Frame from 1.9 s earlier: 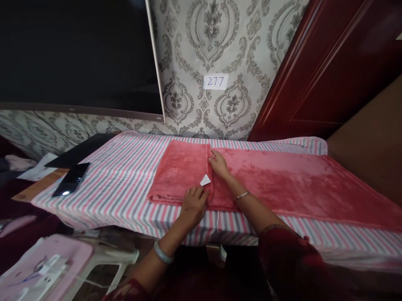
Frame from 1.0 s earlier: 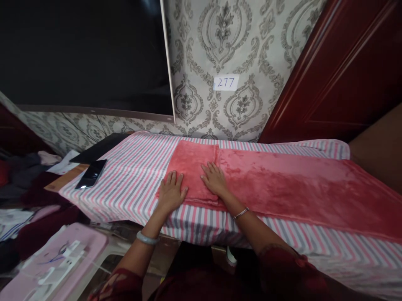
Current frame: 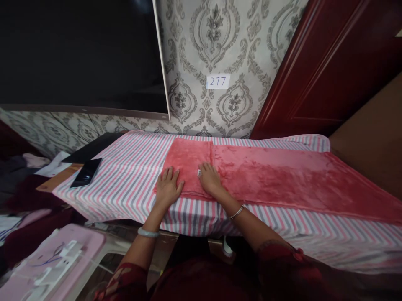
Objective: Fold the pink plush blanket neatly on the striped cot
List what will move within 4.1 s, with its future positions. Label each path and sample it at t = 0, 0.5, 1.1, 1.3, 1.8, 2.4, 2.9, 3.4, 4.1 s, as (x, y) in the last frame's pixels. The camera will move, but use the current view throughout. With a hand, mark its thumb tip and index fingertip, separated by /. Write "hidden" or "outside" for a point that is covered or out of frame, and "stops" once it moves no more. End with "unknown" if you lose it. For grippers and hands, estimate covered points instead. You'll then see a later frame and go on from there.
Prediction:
pink plush blanket: (264, 176) (261, 175) (258, 174) (258, 175) (257, 175) (257, 175) (255, 175) (252, 175) (258, 174)
left hand: (182, 180)/(178, 170) (181, 169)/(179, 163) (200, 154)/(199, 147) (202, 148)/(203, 145) (209, 144)/(206, 145) (209, 142)/(207, 143) (208, 143)/(208, 138) (195, 148)/(193, 143) (187, 164)/(187, 153)
right hand: (200, 174)/(198, 167) (196, 175)/(199, 164) (190, 176)/(196, 165) (190, 176)/(195, 165) (193, 199)/(196, 176) (203, 192)/(194, 182) (198, 178)/(197, 167) (191, 177)/(195, 163) (191, 176)/(196, 163)

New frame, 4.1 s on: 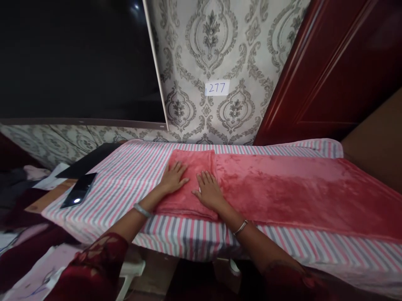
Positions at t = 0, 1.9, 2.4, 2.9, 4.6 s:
pink plush blanket: (267, 188) (236, 163) (216, 185) (224, 188) (215, 173)
right hand: (192, 190)/(197, 175) (216, 171)/(202, 150) (172, 210)/(166, 199) (176, 217)/(168, 203) (228, 205)/(224, 195)

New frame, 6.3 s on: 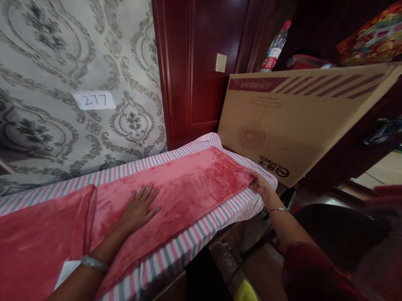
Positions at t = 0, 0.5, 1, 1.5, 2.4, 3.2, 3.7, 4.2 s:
pink plush blanket: (129, 213) (117, 223) (109, 246) (116, 242) (106, 245) (95, 236) (103, 231) (106, 238)
left hand: (158, 207)/(158, 190) (150, 198)/(151, 185) (115, 185)/(133, 183) (136, 186)/(127, 177) (134, 188)/(132, 179) (133, 237)/(140, 226) (137, 256)/(147, 247) (137, 272)/(144, 257)
right hand: (248, 172)/(247, 173) (239, 170)/(241, 170) (175, 184)/(173, 187) (172, 241)/(152, 225) (146, 244)/(134, 233) (202, 217)/(195, 198) (212, 208)/(206, 193) (212, 213)/(205, 198)

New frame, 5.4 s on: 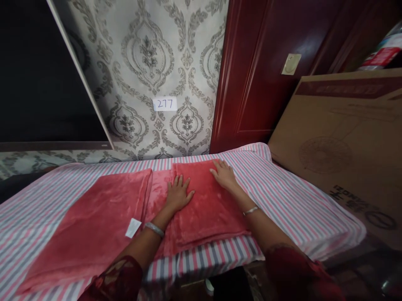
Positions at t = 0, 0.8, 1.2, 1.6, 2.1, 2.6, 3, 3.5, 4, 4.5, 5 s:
pink plush blanket: (158, 209) (161, 215) (159, 218) (156, 218) (158, 207) (160, 208) (158, 211) (160, 210) (158, 212) (161, 209) (163, 211)
left hand: (192, 191)/(189, 179) (191, 174)/(189, 170) (192, 177)/(184, 169) (192, 177)/(184, 168) (202, 193)/(196, 179) (204, 210)/(200, 191) (203, 225)/(199, 204) (198, 238)/(195, 215) (197, 238)/(194, 216) (172, 241)/(178, 229) (166, 235)/(168, 232)
right hand: (212, 170)/(214, 162) (210, 163)/(210, 160) (203, 171)/(204, 166) (203, 170)/(205, 165) (207, 184)/(206, 174) (207, 197)/(207, 185) (207, 196)/(207, 185) (202, 211)/(203, 196) (202, 211)/(202, 196) (199, 221)/(195, 210) (192, 240)/(189, 224)

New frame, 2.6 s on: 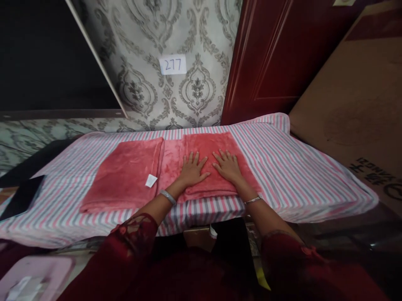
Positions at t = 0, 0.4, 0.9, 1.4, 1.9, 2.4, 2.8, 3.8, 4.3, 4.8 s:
left hand: (209, 173)/(206, 157) (207, 184)/(205, 168) (202, 193)/(200, 176) (201, 193)/(199, 177) (180, 193)/(185, 185) (176, 189)/(177, 187) (175, 199)/(181, 189) (182, 192)/(183, 191) (179, 182)/(179, 189) (180, 179)/(178, 185)
right hand: (213, 163)/(213, 153) (213, 162)/(213, 153) (207, 174)/(208, 162) (207, 174)/(208, 162) (204, 181)/(201, 173) (197, 194)/(195, 183) (201, 187)/(197, 184) (205, 199)/(203, 191) (224, 188)/(219, 186) (230, 184)/(225, 183)

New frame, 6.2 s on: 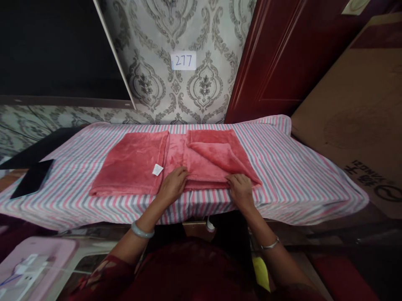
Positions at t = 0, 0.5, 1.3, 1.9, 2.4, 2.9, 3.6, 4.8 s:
left hand: (185, 178)/(191, 175) (186, 177)/(189, 173) (186, 180)/(186, 173) (180, 181)/(188, 180) (182, 174)/(186, 172) (188, 167)/(190, 162) (189, 165)/(195, 153) (187, 182)/(193, 174)
right hand: (229, 180)/(224, 179) (226, 180)/(223, 176) (224, 183)/(221, 175) (236, 188)/(227, 181) (234, 183)/(227, 179) (235, 182)/(229, 176) (237, 177)/(233, 176) (231, 183)/(226, 173)

